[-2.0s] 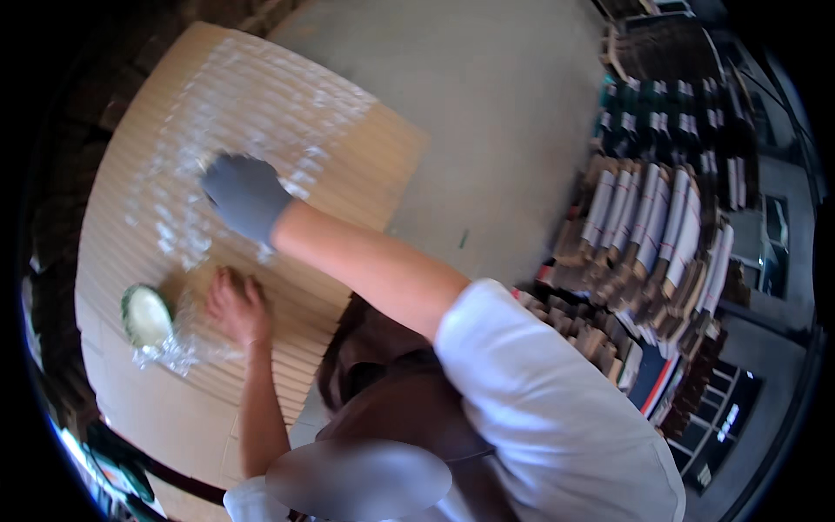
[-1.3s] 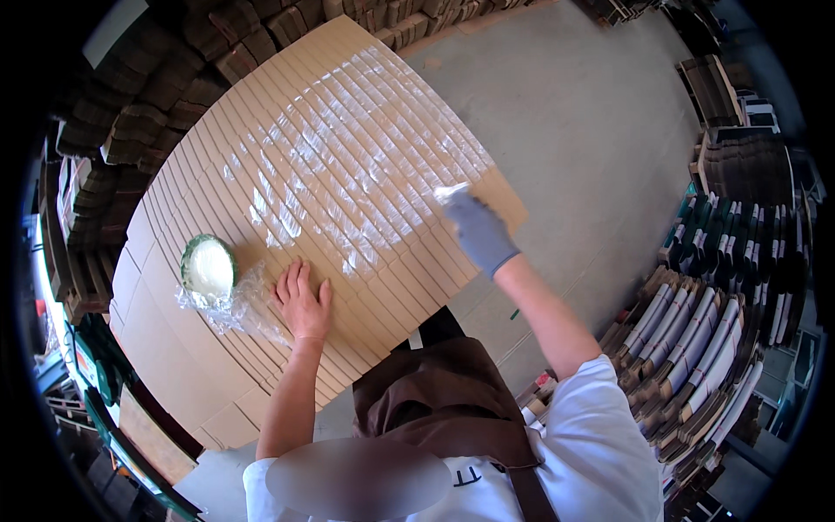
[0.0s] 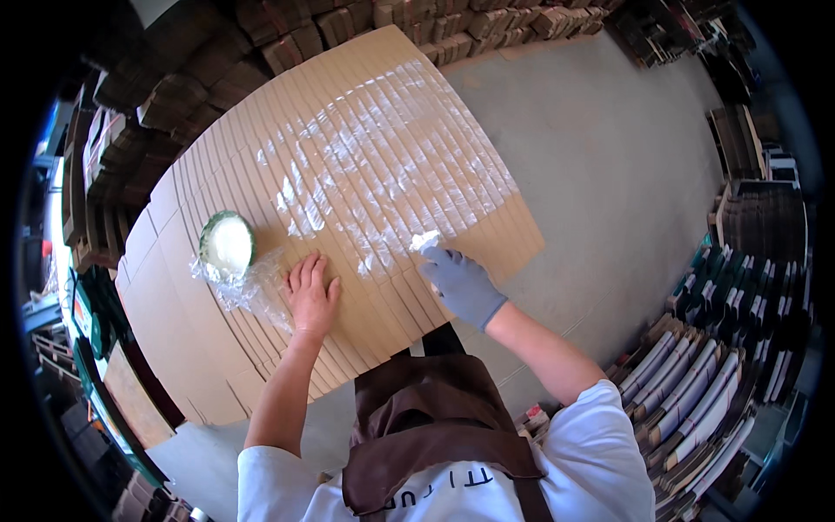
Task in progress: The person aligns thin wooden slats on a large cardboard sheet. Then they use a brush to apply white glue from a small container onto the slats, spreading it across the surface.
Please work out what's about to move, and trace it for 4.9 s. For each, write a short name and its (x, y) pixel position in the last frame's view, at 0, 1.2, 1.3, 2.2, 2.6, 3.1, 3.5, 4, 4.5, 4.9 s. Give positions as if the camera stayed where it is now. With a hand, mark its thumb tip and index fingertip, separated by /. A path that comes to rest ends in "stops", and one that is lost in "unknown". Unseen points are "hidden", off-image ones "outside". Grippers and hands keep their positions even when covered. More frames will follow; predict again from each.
wooden-handled glue brush: (427, 244) (396, 171) (439, 133) (459, 147) (467, 175) (512, 163) (491, 192) (490, 170) (499, 196) (438, 229)
left hand: (335, 283)/(322, 259) (333, 290)/(320, 265) (334, 292)/(322, 266) (330, 295)/(317, 270) stops
right hand: (449, 254)/(443, 249) (405, 204)/(400, 196) (428, 171)/(425, 164) (448, 186)/(441, 175) (480, 187)/(478, 178) (506, 188)/(501, 177) (509, 212)/(503, 195) (505, 189)/(496, 175) (497, 219)/(490, 208) (449, 259)/(443, 248)

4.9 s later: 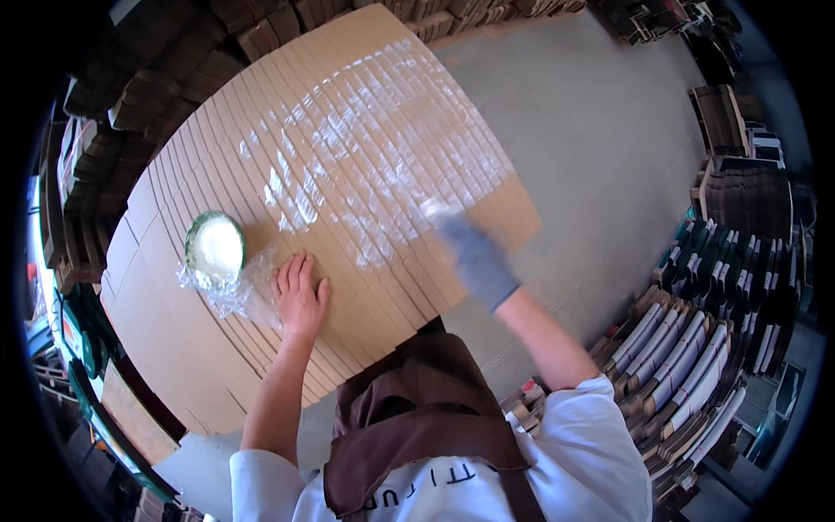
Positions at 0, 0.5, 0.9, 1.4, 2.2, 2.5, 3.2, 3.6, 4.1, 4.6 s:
wooden-handled glue brush: (438, 213) (429, 230) (462, 210) (369, 241) (350, 261) (343, 221) (374, 67) (375, 59) (388, 53) (389, 52)
left hand: (322, 284)/(308, 258) (327, 280)/(311, 255) (328, 279)/(313, 254) (323, 277)/(314, 252) (325, 278)/(316, 253) (326, 277)/(317, 252) (327, 290)/(318, 265) (327, 296)/(319, 271) stops
right hand: (452, 243)/(445, 232) (434, 258)/(436, 250) (457, 238)/(457, 233) (384, 262)/(381, 258) (365, 258)/(363, 254) (353, 235)/(351, 228) (363, 89)/(362, 89) (375, 80)/(370, 74) (395, 72)/(391, 64) (402, 62)/(400, 56)

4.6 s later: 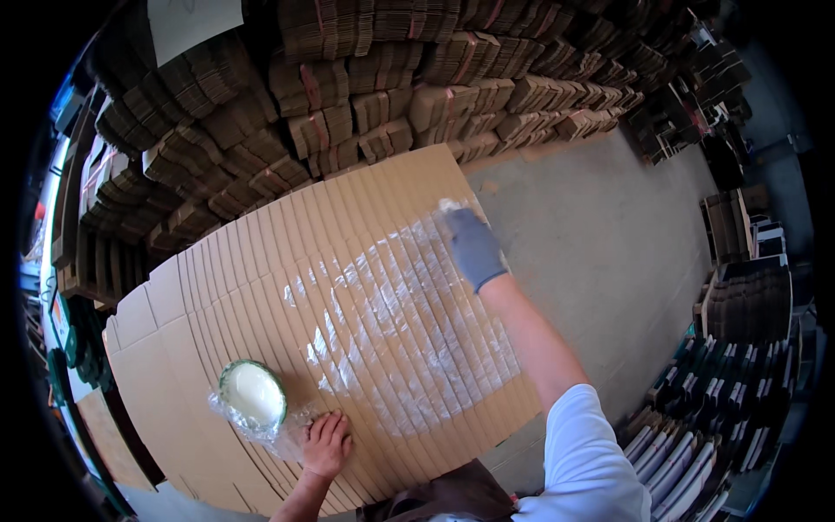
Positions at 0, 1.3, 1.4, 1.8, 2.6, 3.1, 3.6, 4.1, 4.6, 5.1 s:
wooden-handled glue brush: (450, 209) (469, 245) (427, 303) (460, 278) (497, 299) (483, 293) (469, 297) (436, 260) (417, 232) (413, 240)
right hand: (461, 225)/(459, 215) (486, 251)/(484, 249) (465, 298)/(463, 292) (470, 312)/(462, 295) (502, 318)/(502, 303) (495, 311)/(492, 298) (476, 328)/(468, 316) (439, 292)/(431, 276) (415, 257)/(414, 247) (408, 243)/(414, 242)

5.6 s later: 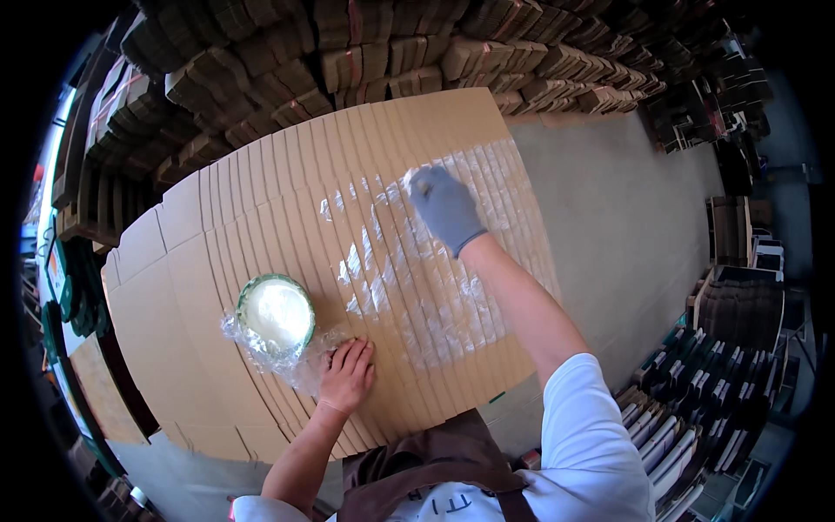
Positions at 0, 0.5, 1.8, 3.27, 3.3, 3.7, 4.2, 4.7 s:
wooden-handled glue brush: (412, 179) (433, 176) (438, 179) (456, 202) (456, 207) (474, 245) (547, 214) (429, 191)
right hand: (428, 181)/(431, 178) (442, 199)/(435, 189) (447, 202)/(439, 192) (462, 219)/(458, 213) (466, 216)/(462, 211) (473, 279)/(470, 271) (536, 228)/(529, 228) (453, 200)/(446, 196)

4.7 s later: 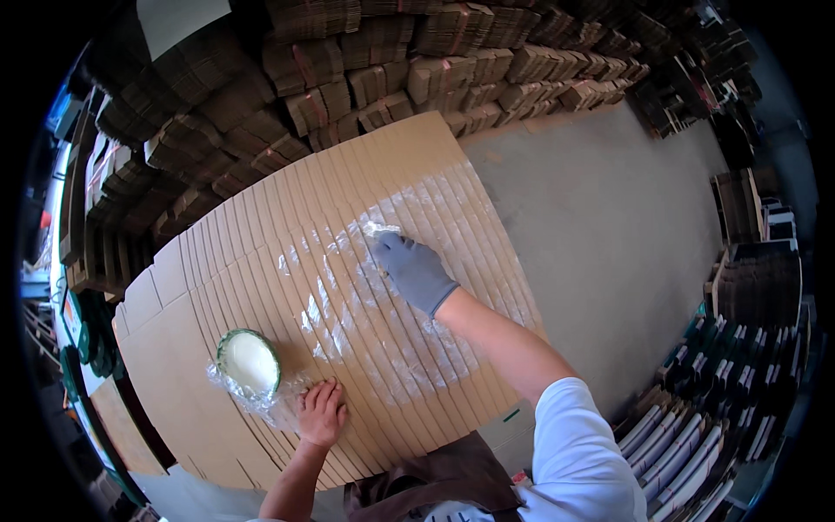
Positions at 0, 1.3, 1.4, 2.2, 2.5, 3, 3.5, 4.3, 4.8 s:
wooden-handled glue brush: (380, 231) (416, 195) (395, 209) (456, 179) (346, 217) (296, 255) (362, 205) (338, 249) (304, 316)
right hand: (404, 237)/(399, 233) (426, 187)/(423, 191) (419, 192)/(416, 197) (479, 168)/(476, 172) (366, 238)/(360, 233) (328, 272)/(312, 261) (365, 240)/(346, 220) (360, 275)/(346, 262) (332, 324)/(321, 312)

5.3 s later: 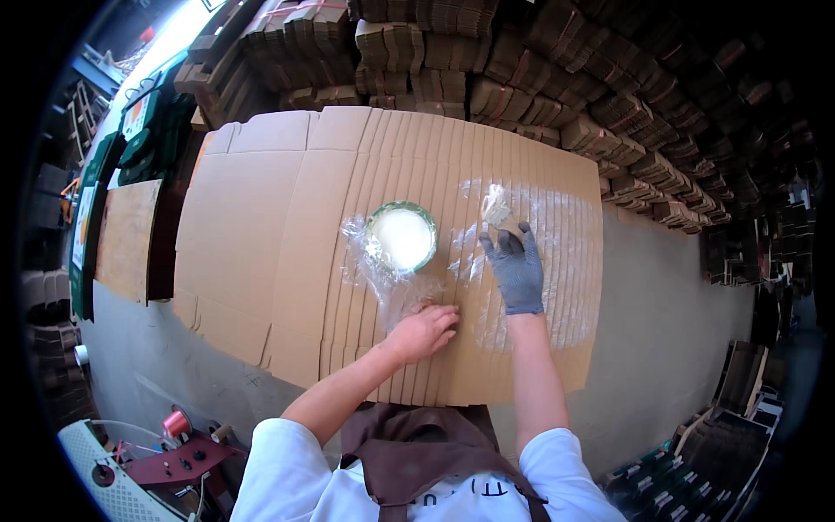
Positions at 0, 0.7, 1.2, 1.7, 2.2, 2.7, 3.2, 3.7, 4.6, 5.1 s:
wooden-handled glue brush: (501, 217) (457, 214) (436, 205) (392, 173) (348, 213) (377, 196) (377, 180) (465, 277) (465, 259) (460, 193)
green glue bowl with plastic wrap: (401, 238) (407, 242) (386, 229) (349, 208) (349, 202) stops
left hand: (450, 337)/(455, 319) (372, 253)/(377, 243) (353, 248)/(355, 237) (320, 227)/(327, 217) (318, 228)/(321, 227) (304, 234)/(317, 229) (286, 267)/(300, 274) (364, 329)/(371, 313) (375, 328)/(384, 315) (382, 332)/(392, 309)
right hand: (528, 236)/(521, 226) (484, 232)/(476, 224) (466, 220)/(456, 210) (411, 182)/(405, 174) (361, 228)/(344, 217) (388, 201)/(384, 196) (408, 198)/(396, 192) (469, 296)/(468, 284) (441, 290)/(441, 272) (437, 220)/(436, 205)

